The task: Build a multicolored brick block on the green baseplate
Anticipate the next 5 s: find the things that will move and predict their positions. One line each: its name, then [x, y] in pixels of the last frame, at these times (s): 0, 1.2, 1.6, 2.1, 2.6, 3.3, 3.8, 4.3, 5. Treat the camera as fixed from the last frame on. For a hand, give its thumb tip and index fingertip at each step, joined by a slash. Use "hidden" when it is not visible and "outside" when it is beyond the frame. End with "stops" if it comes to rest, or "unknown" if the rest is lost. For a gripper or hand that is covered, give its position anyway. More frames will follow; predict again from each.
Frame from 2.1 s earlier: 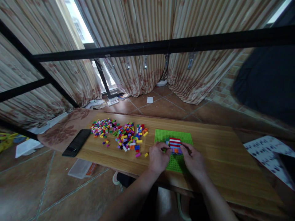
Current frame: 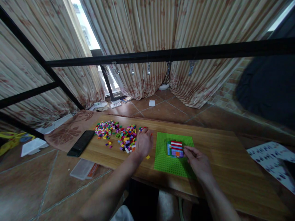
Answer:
left hand: [151, 136]/[154, 135] [167, 154]/[175, 147] [164, 154]/[172, 145] [165, 154]/[171, 142] [165, 154]/[172, 142] [167, 154]/[171, 141] [166, 156]/[170, 143] [168, 149]/[166, 146] [171, 151]/[168, 148]
right hand: [184, 148]/[182, 148] [184, 148]/[182, 148] [184, 149]/[182, 148] [183, 148]/[181, 148] [183, 148]/[182, 148] [172, 150]/[181, 143] [172, 150]/[180, 142] [189, 145]/[186, 144] [181, 147]/[179, 145]

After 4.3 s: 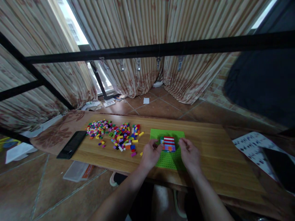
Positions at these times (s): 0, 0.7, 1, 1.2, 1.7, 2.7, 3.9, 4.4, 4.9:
red brick: hidden hidden hidden hidden hidden hidden [148, 130] [151, 136] [154, 140]
left hand: [162, 145]/[159, 142] [164, 147]/[162, 144] [161, 142]/[160, 146] [153, 139]/[155, 146] [141, 129]/[145, 130] [136, 126]/[138, 124] [147, 127]/[149, 127] [152, 133]/[153, 133] [153, 137]/[154, 138]
right hand: [181, 140]/[179, 139] [174, 142]/[172, 141] [174, 139]/[170, 140] [173, 141]/[169, 141] [168, 128]/[169, 129] [161, 149]/[156, 135] [169, 132]/[170, 130] [167, 132]/[167, 131] [168, 132]/[167, 131]

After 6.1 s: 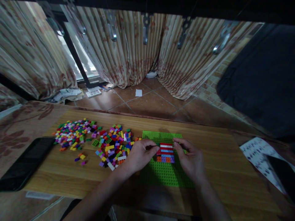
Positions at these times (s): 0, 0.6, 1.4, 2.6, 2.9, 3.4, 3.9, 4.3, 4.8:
small purple brick: hidden hidden hidden hidden hidden hidden [124, 124] [155, 144] hidden
small yellow brick: hidden hidden hidden hidden hidden hidden [124, 128] [152, 148] [153, 153]
small magenta brick: hidden hidden hidden hidden hidden hidden [124, 132] [150, 151] [151, 153]
left hand: [158, 148]/[159, 152] [159, 150]/[160, 153] [159, 150]/[160, 157] [126, 131]/[130, 132] [120, 130]/[125, 129] [123, 134]/[127, 134] [124, 129]/[126, 130] [150, 147]/[153, 145] [153, 150]/[154, 152]
right hand: [175, 143]/[172, 141] [175, 143]/[172, 141] [169, 145]/[165, 143] [164, 160]/[163, 141] [164, 160]/[162, 141] [165, 160]/[164, 142] [165, 156]/[167, 138] [158, 152]/[157, 141] [156, 152]/[153, 150]

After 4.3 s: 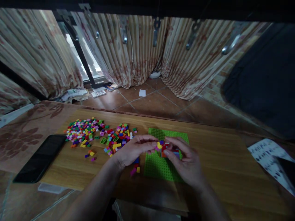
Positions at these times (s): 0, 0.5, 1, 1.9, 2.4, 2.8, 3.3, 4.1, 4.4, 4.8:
small yellow brick: [159, 145] [161, 151] [163, 150] [161, 148] [164, 146] [166, 144] [164, 147] [163, 152] [155, 154] hidden
small magenta brick: [157, 149] [159, 151] [161, 154] hidden hidden [150, 143] [146, 142] [150, 144] [158, 142] [143, 146]
small blue brick: hidden hidden hidden hidden [159, 145] [150, 140] [146, 143] [141, 148] hidden hidden
left hand: [158, 145]/[160, 143] [161, 148]/[162, 150] [162, 148]/[164, 150] [159, 147]/[158, 143] [158, 147]/[159, 146] [150, 140]/[154, 139] [147, 144]/[150, 138] [147, 138]/[151, 140] [154, 142]/[154, 150] [143, 139]/[148, 141]
right hand: [166, 150]/[164, 140] [164, 150]/[160, 148] [169, 150]/[164, 147] [159, 153]/[160, 142] [159, 150]/[159, 145] [167, 142]/[161, 141] [156, 143]/[153, 142] [153, 145]/[150, 145] [157, 144]/[154, 143] [146, 150]/[144, 145]

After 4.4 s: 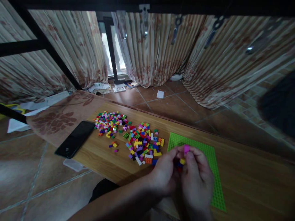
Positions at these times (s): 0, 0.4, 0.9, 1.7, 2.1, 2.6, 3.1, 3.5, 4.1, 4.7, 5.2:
orange square brick: hidden hidden [187, 166] [187, 166] [187, 166] [187, 166] [185, 161] [185, 159] [186, 163] hidden hidden
small magenta brick: [187, 149] [170, 149] [160, 154] [159, 154] hidden hidden hidden hidden hidden hidden hidden
small orange brick: hidden hidden hidden hidden hidden hidden hidden hidden hidden [176, 142] [187, 151]
small green brick: hidden hidden hidden hidden hidden hidden hidden hidden hidden [173, 141] [184, 149]
left hand: [181, 148]/[181, 157] [167, 142]/[173, 146] [154, 138]/[161, 137] [146, 132]/[151, 132] [138, 125]/[140, 125] [112, 137]/[105, 142] [118, 147]/[115, 146] [136, 129]/[137, 129] [135, 133]/[139, 131] [173, 143]/[174, 138] [188, 150]/[187, 143]
right hand: [187, 151]/[182, 149] [173, 155]/[171, 149] [162, 156]/[160, 155] [160, 157]/[159, 154] [126, 185]/[123, 186] [140, 179]/[133, 174] [147, 172]/[145, 177] [157, 165]/[153, 165] [172, 174]/[168, 173] [187, 161]/[184, 154] [185, 154]/[182, 149]

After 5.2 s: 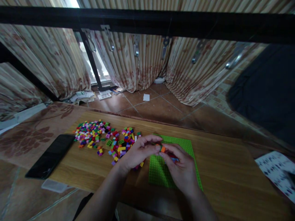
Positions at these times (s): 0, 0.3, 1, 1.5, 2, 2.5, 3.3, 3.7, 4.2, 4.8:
small orange brick: [163, 149] [160, 149] [169, 150] [167, 156] [166, 158] [167, 154] hidden hidden hidden hidden
left hand: [162, 148]/[163, 142] [161, 146]/[158, 143] [158, 145]/[156, 142] [158, 146]/[155, 143] [156, 144]/[154, 143] [157, 145]/[156, 139] [160, 147]/[161, 139] [160, 148]/[163, 141] [162, 144]/[160, 153] [160, 144]/[156, 154]
right hand: [162, 152]/[159, 148] [160, 152]/[157, 147] [159, 150]/[160, 146] [155, 152]/[154, 146] [155, 152]/[155, 146] [158, 147]/[159, 139] [162, 146]/[161, 142] [163, 145]/[162, 143] [160, 147]/[159, 145] [159, 150]/[157, 148]

